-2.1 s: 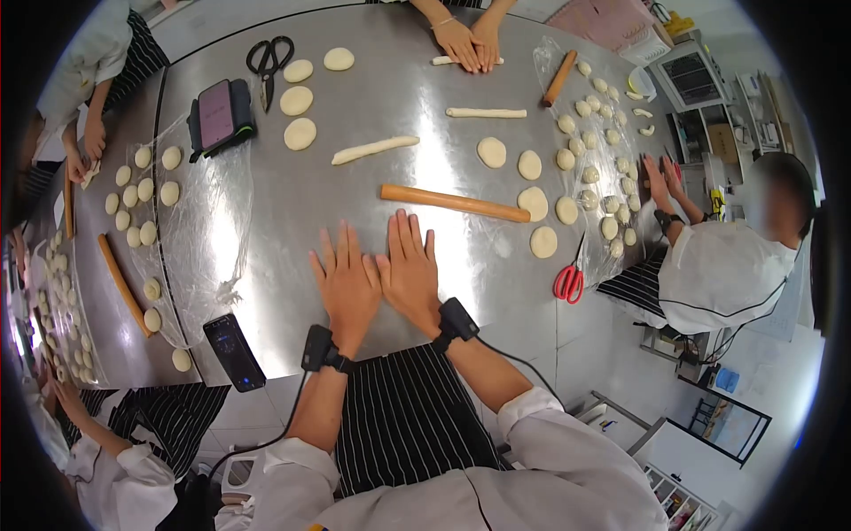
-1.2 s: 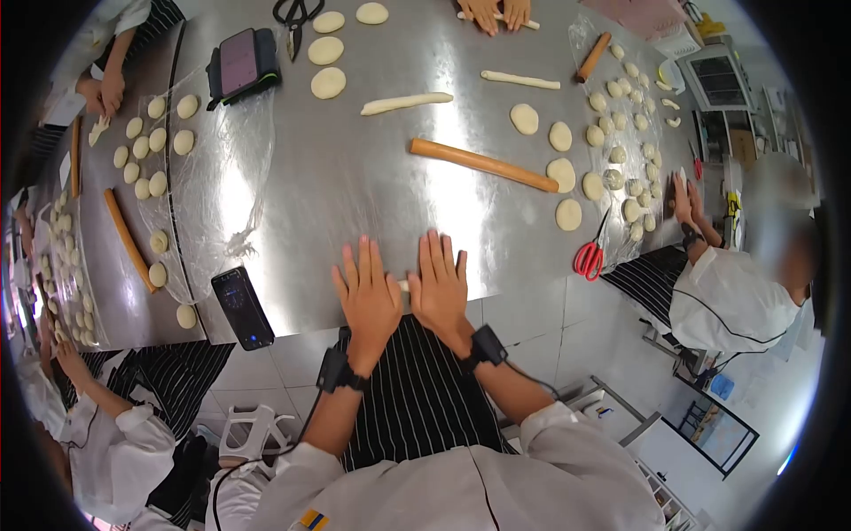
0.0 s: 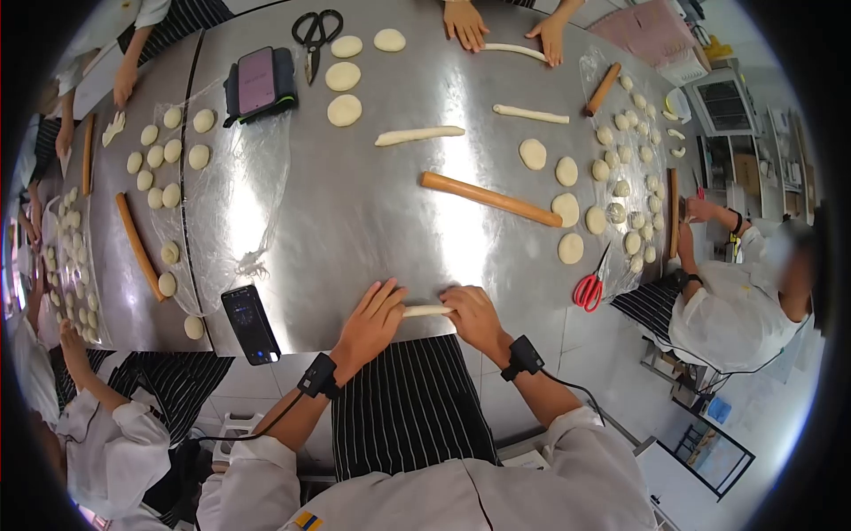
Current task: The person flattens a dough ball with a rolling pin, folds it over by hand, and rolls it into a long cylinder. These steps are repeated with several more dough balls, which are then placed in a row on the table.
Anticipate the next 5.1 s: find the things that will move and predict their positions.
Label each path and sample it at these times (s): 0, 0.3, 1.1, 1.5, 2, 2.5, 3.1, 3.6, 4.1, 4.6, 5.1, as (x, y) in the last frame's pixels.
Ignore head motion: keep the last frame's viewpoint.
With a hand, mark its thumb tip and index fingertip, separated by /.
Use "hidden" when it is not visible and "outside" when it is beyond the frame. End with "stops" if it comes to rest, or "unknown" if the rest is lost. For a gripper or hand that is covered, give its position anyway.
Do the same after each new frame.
wooden rolling pin: (493, 198) (493, 198) (493, 198) (516, 238) (611, 372) (597, 331) (544, 348) (429, 280) (416, 273) (416, 206) (415, 269)
dough rope: (424, 311) (362, 182) (350, 155) (343, 154) stops
piece of white dough: (565, 210) (565, 210) (565, 210) (565, 210) (568, 211) (516, 270) (456, 274) (413, 276) stops
left hand: (399, 318)/(401, 301) (335, 194)/(344, 174) (341, 174)/(344, 135) (488, 190)/(503, 169) (573, 217)/(572, 198) (509, 260)/(513, 244) (436, 254)/(427, 217) (393, 291)/(388, 263) (372, 265)/(364, 230) (389, 227)/(380, 207) (381, 267)/(369, 238)
right hand: (442, 312)/(444, 303) (383, 189)/(376, 174) (435, 166)/(444, 139) (507, 251)/(515, 238) (604, 371)/(608, 373) (590, 339)/(595, 338) (536, 357)/(541, 349) (440, 289)/(433, 265) (451, 259)/(458, 225) (459, 221)/(457, 197) (436, 247)/(446, 208)

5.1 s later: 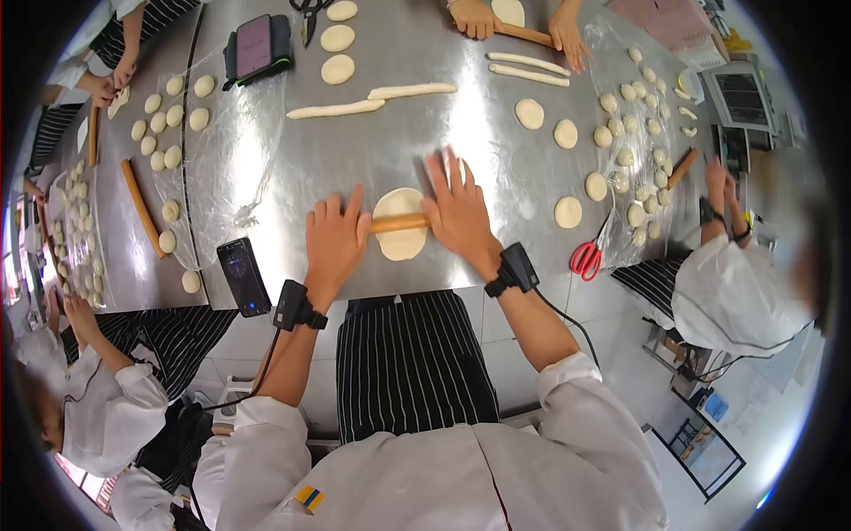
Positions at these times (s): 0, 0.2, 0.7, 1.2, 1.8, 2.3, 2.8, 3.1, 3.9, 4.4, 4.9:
wooden rolling pin: (403, 222) (404, 220) (406, 295) (404, 229) (448, 157) (528, 166) stops
piece of white dough: (400, 223) (400, 223) (400, 223) (400, 223) (400, 223) (407, 230) (404, 241) (394, 262) (387, 213) stops
left hand: (369, 218)/(358, 190) (368, 205)/(363, 173) (360, 301)/(364, 283) (356, 209)/(351, 179) (374, 189)/(364, 155) (407, 202)/(401, 183) (398, 218)/(393, 211) (333, 266)/(339, 250) (362, 237)/(347, 226) (383, 271)/(380, 239) (384, 278)/(380, 245)
right hand: (424, 200)/(435, 162) (429, 186)/(446, 148) (441, 303)/(455, 274) (435, 219)/(455, 183) (492, 183)/(497, 167) (448, 202)/(458, 165) (404, 208)/(408, 196) (388, 258)/(392, 250) (394, 234)/(405, 217) (397, 270)/(402, 237) (393, 274)/(397, 241)

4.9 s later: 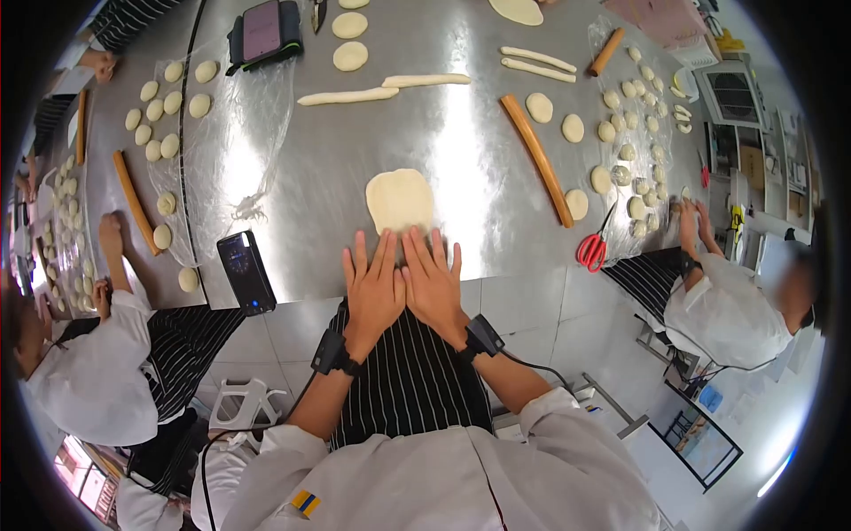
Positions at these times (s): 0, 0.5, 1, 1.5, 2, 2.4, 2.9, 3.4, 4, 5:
wooden rolling pin: (540, 159) (540, 159) (535, 162) (406, 216) (399, 193) (403, 159) (405, 191) (405, 146) (404, 98) (402, 108)
left hand: (397, 270)/(393, 237) (404, 276)/(400, 242) (354, 233)/(341, 193) (371, 233)/(361, 192) (356, 170)/(349, 131) (335, 112)/(324, 85) (358, 201)/(347, 187) (353, 112)/(335, 88) (336, 138)/(324, 101) (372, 269)/(374, 237)
right hand: (406, 266)/(411, 232) (406, 273)/(413, 235) (551, 193)/(558, 177) (435, 231)/(432, 206) (431, 175)/(440, 132) (458, 118)/(475, 84) (442, 198)/(449, 177) (438, 123)/(446, 90) (461, 127)/(463, 104) (427, 268)/(426, 235)

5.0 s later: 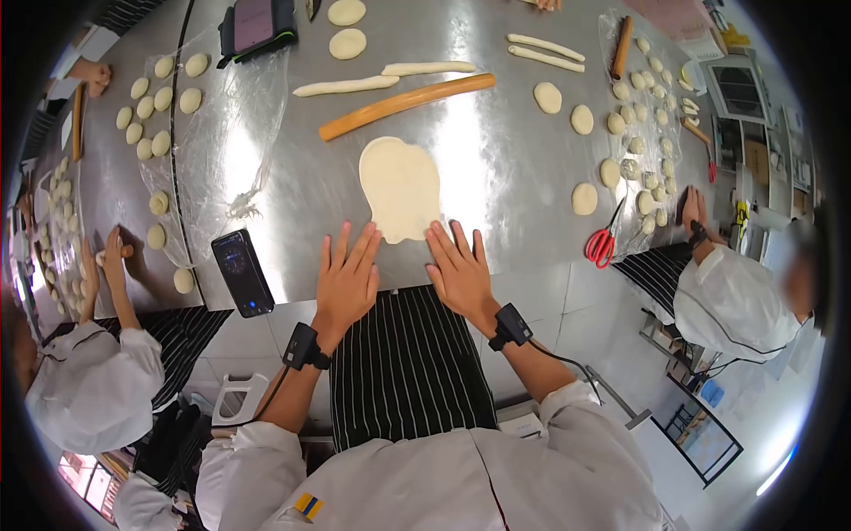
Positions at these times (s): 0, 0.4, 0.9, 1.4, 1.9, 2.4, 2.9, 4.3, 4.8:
piece of white dough: (400, 189) (401, 189) (392, 185) (398, 191) (395, 212) (397, 211) (400, 217) hidden (418, 227)
left hand: (373, 267)/(375, 233) (379, 277)/(382, 240) (383, 207)/(378, 163) (392, 186)/(388, 144) (382, 210)/(384, 167) (380, 237)/(386, 193) (384, 256)/(381, 211) (407, 257)/(398, 223) (399, 201)/(389, 161)
right hand: (431, 266)/(429, 231) (425, 274)/(428, 238) (399, 198)/(409, 153) (398, 182)/(402, 139) (388, 203)/(391, 157) (400, 231)/(409, 186) (407, 240)/(417, 198) (410, 249)/(422, 209) (422, 186)/(438, 146)

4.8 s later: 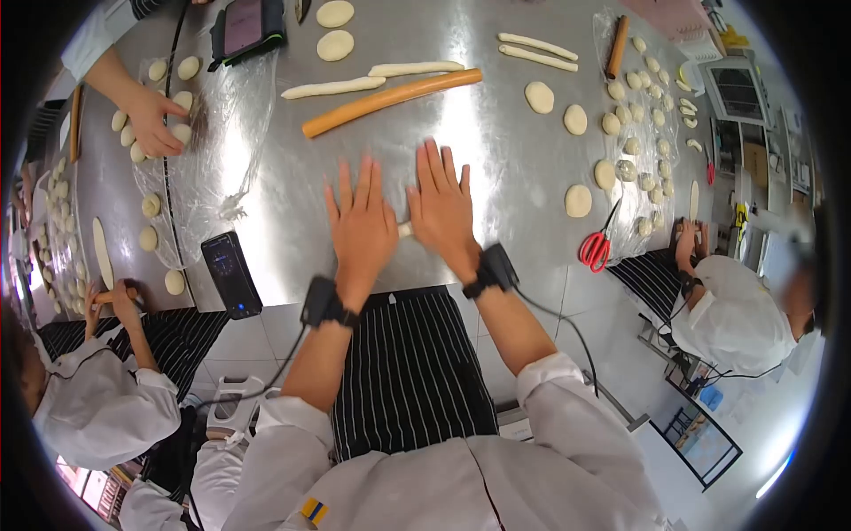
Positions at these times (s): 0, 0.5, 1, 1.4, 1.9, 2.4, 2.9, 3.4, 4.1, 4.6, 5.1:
piece of white dough: (404, 230) (408, 243) (412, 256) (412, 246) (414, 214) (416, 232) (418, 248) (419, 249) (422, 47) stops
piece of white dough: (578, 200) (578, 200) (578, 200) (578, 200) (578, 200) (578, 200) (578, 200) (578, 200) (578, 200) (578, 200) (569, 215)
left hand: (385, 203)/(375, 163) (388, 224)/(372, 192) (398, 250)/(384, 216) (394, 229)/(385, 191) (390, 182)/(380, 147) (400, 192)/(389, 156) (403, 252)/(397, 217) (391, 260)/(390, 240) (388, 59)/(400, 37) (425, 159)/(434, 138) (399, 182)/(414, 160)
right hand: (409, 189)/(426, 148) (398, 221)/(417, 180) (420, 248)/(439, 209) (419, 219)/(437, 180) (428, 175)/(446, 140) (414, 191)/(434, 151) (429, 247)/(441, 210) (445, 251)/(445, 237) (454, 53)/(443, 40) (587, 191)/(607, 178) (570, 217)/(578, 199)

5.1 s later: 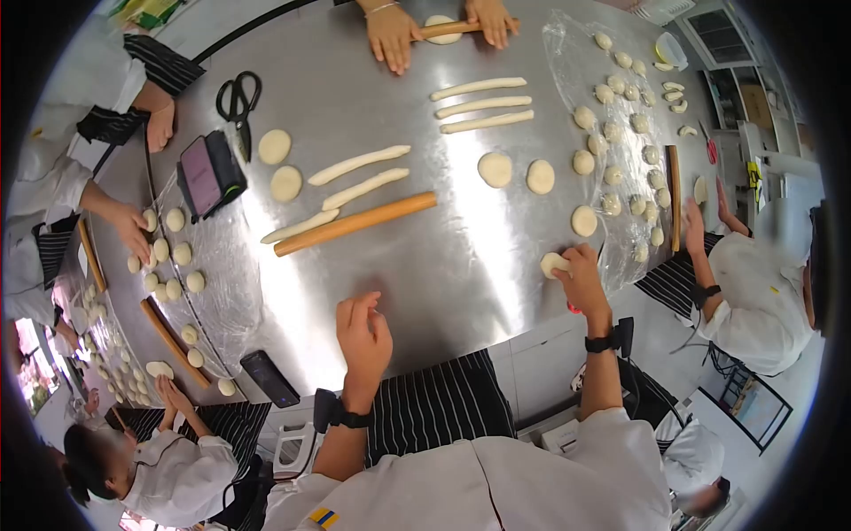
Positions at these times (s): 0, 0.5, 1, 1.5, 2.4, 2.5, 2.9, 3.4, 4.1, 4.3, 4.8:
wooden rolling pin: (354, 223) (354, 223) (354, 223) (367, 303) (362, 261) (360, 273) (372, 315) (395, 362) (475, 258) (463, 255) (473, 250)
piece of white dough: (555, 265) (373, 330) (368, 334) (362, 338) (362, 338) (362, 338) (362, 338) (362, 338) (362, 338) (370, 332) (376, 343)
left hand: (370, 313)/(377, 294) (340, 342)/(340, 328) (392, 286)/(373, 255) (274, 361)/(235, 365) (322, 278)/(315, 270) (321, 293)/(314, 290) (329, 318)/(316, 300) (361, 380)/(357, 365) (367, 286)/(352, 260) (373, 292)/(364, 276) (370, 315)/(373, 300)
right hand: (550, 276)/(558, 255) (368, 339)/(369, 314) (435, 259)/(439, 237) (428, 303)/(416, 289) (398, 269)/(393, 243) (403, 280)/(401, 260) (391, 284)/(391, 249) (426, 371)/(433, 339) (496, 288)/(506, 268) (475, 289)/(494, 259) (381, 320)/(377, 301)

